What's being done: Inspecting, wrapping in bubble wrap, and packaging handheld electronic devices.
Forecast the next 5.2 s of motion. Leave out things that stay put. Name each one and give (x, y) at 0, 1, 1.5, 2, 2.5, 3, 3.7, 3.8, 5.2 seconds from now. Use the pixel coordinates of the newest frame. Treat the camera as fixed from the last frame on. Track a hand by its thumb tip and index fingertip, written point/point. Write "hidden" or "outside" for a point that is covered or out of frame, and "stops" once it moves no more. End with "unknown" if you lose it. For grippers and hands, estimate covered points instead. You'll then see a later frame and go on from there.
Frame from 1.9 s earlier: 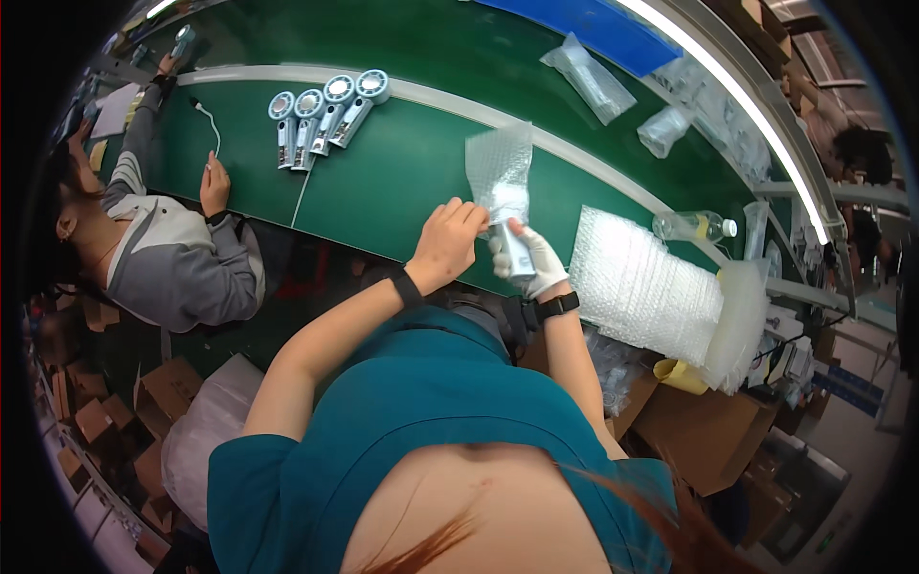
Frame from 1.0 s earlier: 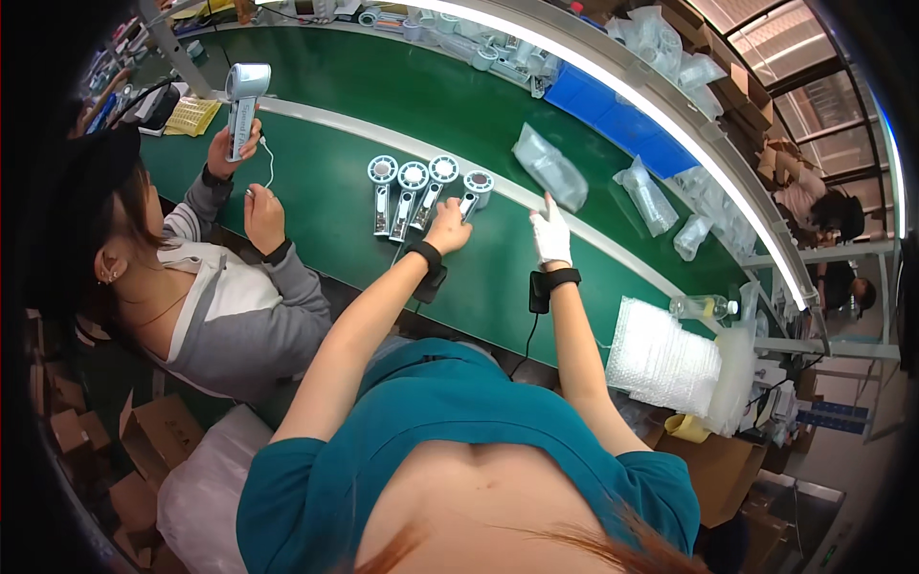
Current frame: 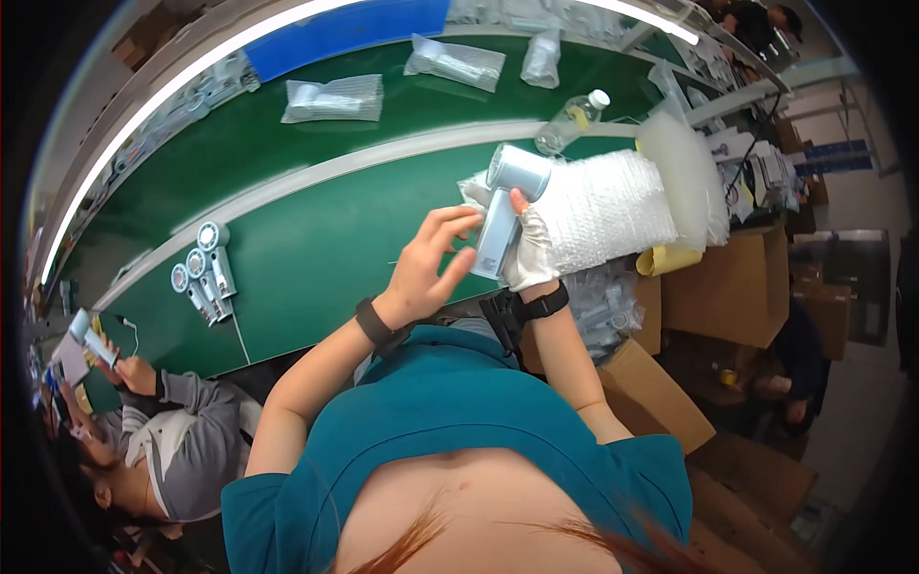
light blue handheld fan: (505, 201) (525, 248) (432, 243) (302, 281) (173, 199) stops
bubble wrap pouch: (485, 194) (452, 208) (409, 188) (319, 267) (173, 199) stops
light blue handheld fan: (217, 255) (217, 255) (217, 255) (217, 255) (219, 247) (266, 255) (436, 245) (439, 248) (214, 306)
left hand: (471, 252)/(474, 223) (475, 246)/(480, 246) (433, 253)/(430, 250) (334, 299)/(331, 300) (262, 267)/(227, 254) (270, 261)/(279, 259) (423, 266)/(424, 243) (427, 269)/(428, 245) (247, 353)/(246, 349)
right hand: (513, 189)/(490, 182) (501, 277)/(513, 260) (454, 234)/(449, 247) (403, 292)/(387, 237) (290, 236)/(288, 217) (391, 280)/(396, 268) (433, 196)/(440, 191) (441, 197)/(447, 196) (225, 337)/(233, 336)

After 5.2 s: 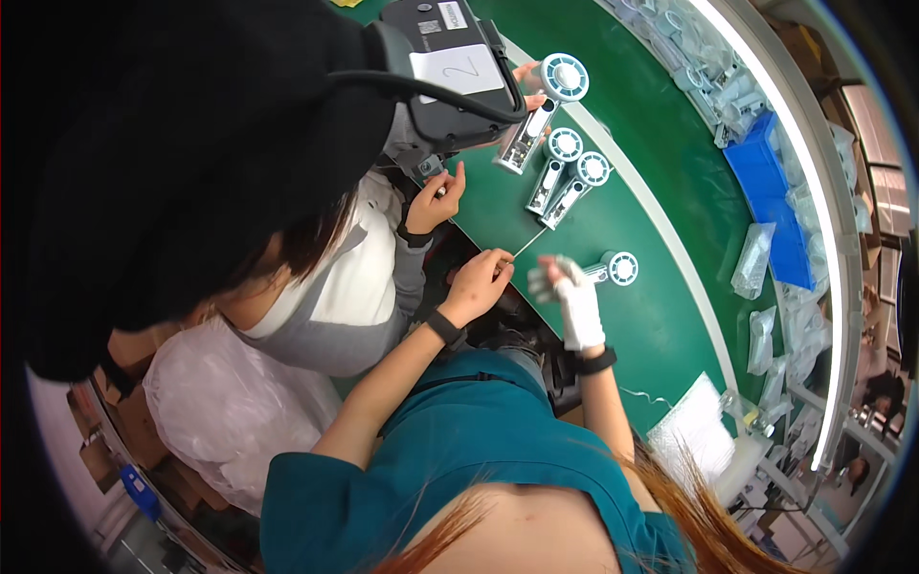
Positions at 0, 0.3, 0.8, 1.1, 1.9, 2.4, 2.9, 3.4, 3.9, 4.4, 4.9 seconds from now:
light blue handheld fan: (543, 109) (543, 109) (542, 126) (543, 124) (661, 200) (778, 355) (794, 359) (796, 385) (793, 362) (745, 319) (777, 385)
left hand: (511, 269)/(508, 261) (503, 297)/(501, 290) (493, 310)/(486, 305) (489, 310)/(485, 304) (538, 222)/(557, 232) (665, 243)/(690, 286) (738, 290)/(728, 296) (757, 330)/(743, 327) (769, 307)/(758, 310) (720, 322)/(723, 290) (692, 278)/(717, 307)
right hand: (552, 265)/(540, 260) (563, 176)/(528, 170) (542, 171)/(510, 161) (536, 164)/(509, 157) (572, 287)/(562, 243) (672, 378)/(624, 336) (725, 354)/(667, 335) (710, 385)/(678, 336) (707, 335)/(677, 300) (671, 304)/(652, 274) (744, 332)/(709, 275)

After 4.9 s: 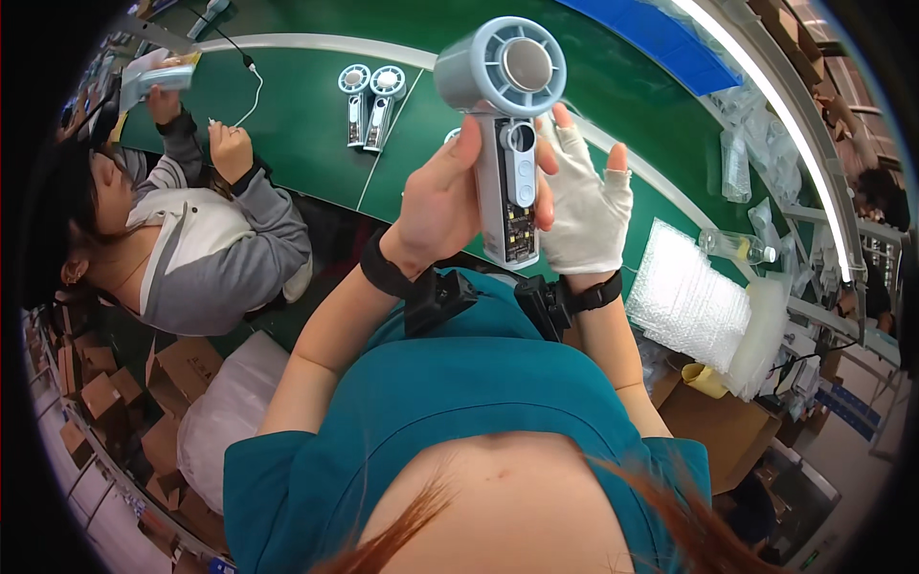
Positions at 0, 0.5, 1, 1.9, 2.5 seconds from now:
light blue handheld fan: (507, 136) (527, 162) (676, 270) (691, 280) (690, 259)
bubble wrap pouch: (659, 273) (659, 273) (659, 273) (674, 242) (668, 220)
left hand: (454, 110)/(541, 127) (494, 135)/(561, 157) (595, 272)/(600, 219) (561, 281)/(568, 251) (656, 301)/(674, 244)
right hand: (632, 146)/(553, 106) (638, 159)/(562, 105) (661, 272)/(702, 269) (682, 283)/(701, 286) (745, 251)/(720, 254)

